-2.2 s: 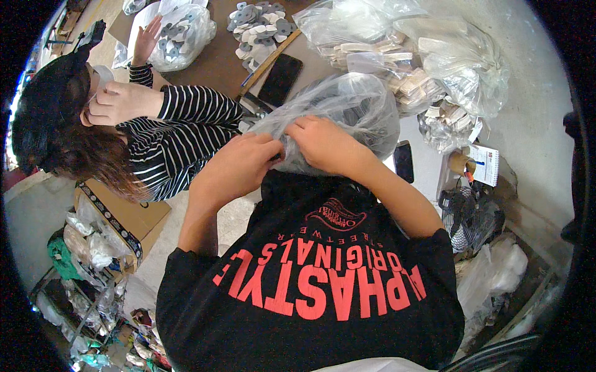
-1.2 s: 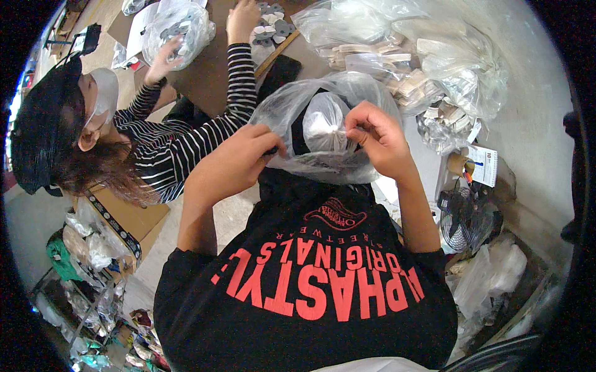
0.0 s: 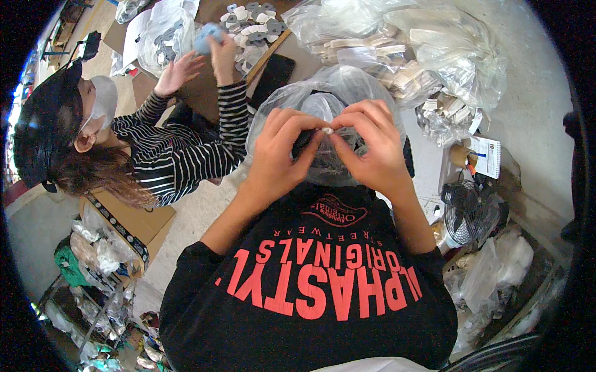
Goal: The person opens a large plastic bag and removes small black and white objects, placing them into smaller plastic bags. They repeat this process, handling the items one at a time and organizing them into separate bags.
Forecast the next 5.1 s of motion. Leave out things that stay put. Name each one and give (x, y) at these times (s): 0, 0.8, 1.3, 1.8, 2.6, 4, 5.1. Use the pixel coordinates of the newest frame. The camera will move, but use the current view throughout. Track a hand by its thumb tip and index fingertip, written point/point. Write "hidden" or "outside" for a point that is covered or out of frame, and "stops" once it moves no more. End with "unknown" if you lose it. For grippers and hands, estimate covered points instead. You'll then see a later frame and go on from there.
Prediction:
small clear bag of white and grey pieces: (324, 130) (319, 127) (312, 121) (305, 119) (301, 113) (315, 115) (317, 114)
stack of black pieces: (303, 139) (299, 138) (291, 136) (287, 135) (276, 133) (257, 122) (270, 128)
left hand: (316, 136)/(318, 126) (310, 140)/(309, 127) (300, 143)/(302, 131) (290, 148)/(291, 133) (284, 148)/(286, 131) (277, 127)/(273, 123) (289, 139)/(289, 126)
right hand: (333, 137)/(338, 127) (329, 142)/(330, 132) (317, 144)/(319, 134) (305, 152)/(303, 142) (292, 144)/(292, 137) (294, 144)/(300, 137) (304, 142)/(311, 137)

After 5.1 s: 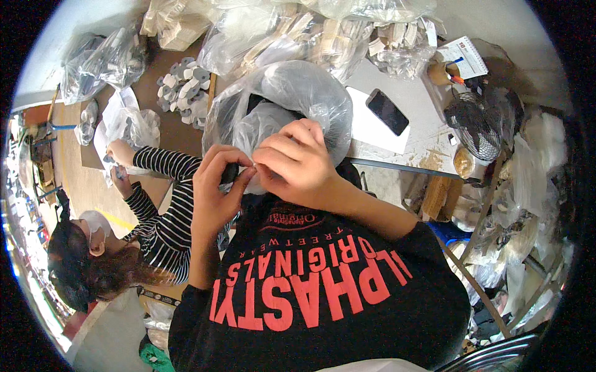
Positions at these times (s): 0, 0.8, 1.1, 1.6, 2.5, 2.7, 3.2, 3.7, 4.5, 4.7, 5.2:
left hand: (252, 171)/(243, 161) (255, 162)/(250, 160) (249, 156)/(250, 155) (251, 159)/(246, 154) (245, 155)/(236, 152) (243, 155)/(235, 153) (242, 161)/(234, 162) (248, 160)/(241, 159) (244, 162)/(237, 162) stops
right hand: (264, 167)/(262, 161) (262, 154)/(264, 150) (267, 163)/(260, 156) (262, 145)/(264, 135) (258, 157)/(260, 148) (258, 156)/(259, 152) (258, 159)/(256, 154) (265, 160)/(262, 158) (258, 167)/(256, 163) (259, 165)/(255, 160) (253, 173)/(254, 164)

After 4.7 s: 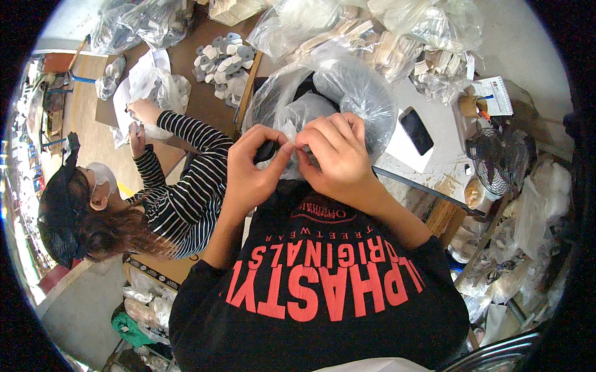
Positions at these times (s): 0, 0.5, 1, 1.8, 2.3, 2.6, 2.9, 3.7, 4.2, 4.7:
small clear bag of white and grey pieces: (304, 123) (305, 122) (305, 124) (310, 133) (318, 137) (319, 135) (318, 134) (311, 133) (308, 134) (305, 135)
stack of black pieces: (265, 152) (264, 151) (263, 148) (275, 146) (282, 146) (280, 146) (282, 144) (255, 143) (241, 141) (246, 153)
left hand: (288, 146)/(282, 145) (286, 146)/(281, 146) (282, 145)/(277, 143) (303, 145)/(296, 132) (304, 146)/(301, 138) (305, 146)/(300, 138) (312, 145)/(306, 135) (294, 149)/(286, 126) (280, 143)/(265, 133) (277, 141)/(276, 136)
right hand: (303, 150)/(303, 145) (297, 157)/(302, 148) (295, 162)/(298, 154) (306, 138)/(306, 129) (338, 119)/(330, 105) (332, 120)/(339, 77) (346, 121)/(358, 74) (328, 137)/(333, 131) (336, 129)/(341, 125) (332, 151)/(333, 123)

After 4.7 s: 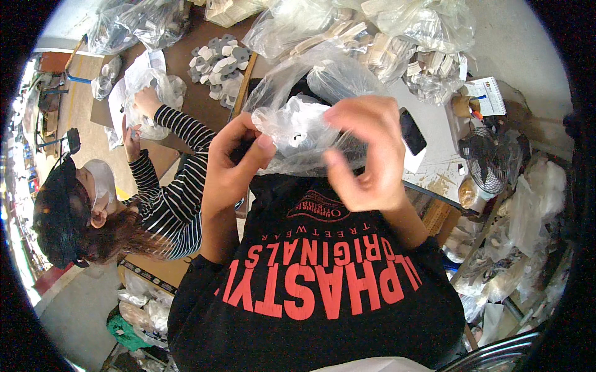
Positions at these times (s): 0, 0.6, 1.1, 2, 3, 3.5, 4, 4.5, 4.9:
large clear plastic bag: (315, 108) (315, 108) (315, 108) (315, 108) (315, 108) (318, 114) (302, 101) (290, 99) (321, 142)
small clear bag of white and grey pieces: (298, 132) (291, 132) (289, 135) (285, 139) (299, 137) (299, 137) (299, 137) (299, 137) hidden
small clear bag of dark pieces: (343, 82) (343, 82) (343, 82) (343, 82) (343, 82) (339, 106) (333, 90) (338, 106) (343, 125)
stack of black pieces: (240, 149) (236, 145) (236, 156) (228, 152) (280, 137) (262, 107) (275, 102) (289, 96) (300, 91)
left hand: (270, 138)/(270, 133) (265, 152)/(249, 126) (268, 173)/(245, 145) (251, 175)/(230, 141) (278, 127)/(287, 125) (267, 97)/(272, 90) unknown
right hand: (325, 146)/(326, 118) (309, 156)/(311, 147) (304, 165)/(297, 161) (296, 153)/(299, 147) (327, 116)/(325, 111) (321, 97)/(317, 88) (323, 70)/(329, 64) (319, 70)/(323, 63) (332, 76)/(332, 72)

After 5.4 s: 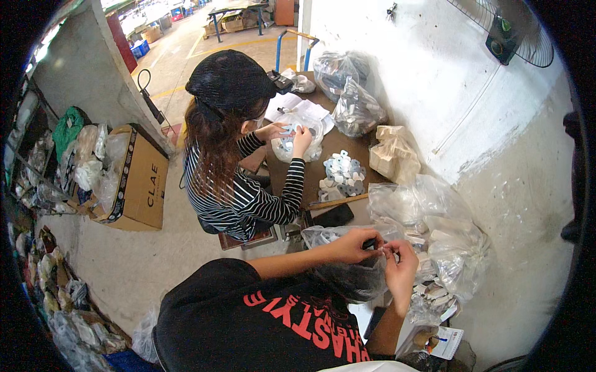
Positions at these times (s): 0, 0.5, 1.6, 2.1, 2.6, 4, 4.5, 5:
stack of black pieces: (370, 244) (369, 243) (371, 250) (371, 254) (369, 251) (367, 254) (355, 247) (354, 248)
left hand: (379, 254)/(379, 244) (379, 252)/(377, 247) (378, 259)/(380, 251) (379, 261)/(382, 253) (377, 259)/(379, 252) (372, 263)/(376, 253) (366, 258)/(371, 252) (365, 257)/(367, 253)
right hand: (388, 250)/(389, 247) (384, 251)/(387, 248) (386, 254)/(388, 255) (386, 257)/(386, 258) (384, 262)/(388, 259) (382, 263)/(386, 264) (372, 264)/(377, 266) (368, 262)/(372, 263)

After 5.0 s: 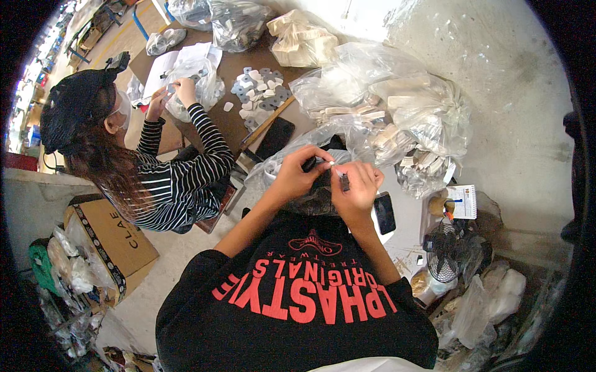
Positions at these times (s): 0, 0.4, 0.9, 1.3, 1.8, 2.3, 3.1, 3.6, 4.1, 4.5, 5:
small clear bag of dark pieces: (324, 189) (323, 188) (321, 190) (324, 186) (320, 188) (321, 192) (325, 184) (322, 188) (321, 186) (316, 188) (314, 181)
stack of black pieces: (310, 164) (307, 163) (309, 164) (308, 160) (305, 159) (310, 159) (310, 154) (311, 155) (306, 156) (300, 162) (301, 154)
left hand: (328, 166)/(328, 161) (327, 165)/(326, 160) (323, 173)/(324, 166) (320, 169)/(322, 163) (317, 163)/(317, 156) (314, 169)/(318, 160) (320, 162)/(324, 156) (323, 155)/(322, 153) (320, 165)/(316, 160) (316, 171)/(316, 169) (314, 157)/(316, 156)
right hand: (334, 171)/(339, 171) (334, 167)/(339, 164) (331, 177)/(333, 169) (333, 173)/(334, 166) (325, 170)/(328, 165) (325, 173)/(326, 164) (326, 163)/(328, 156) (326, 166)/(330, 156) (325, 170)/(326, 162) (321, 175)/(323, 168) (319, 167)/(323, 160)

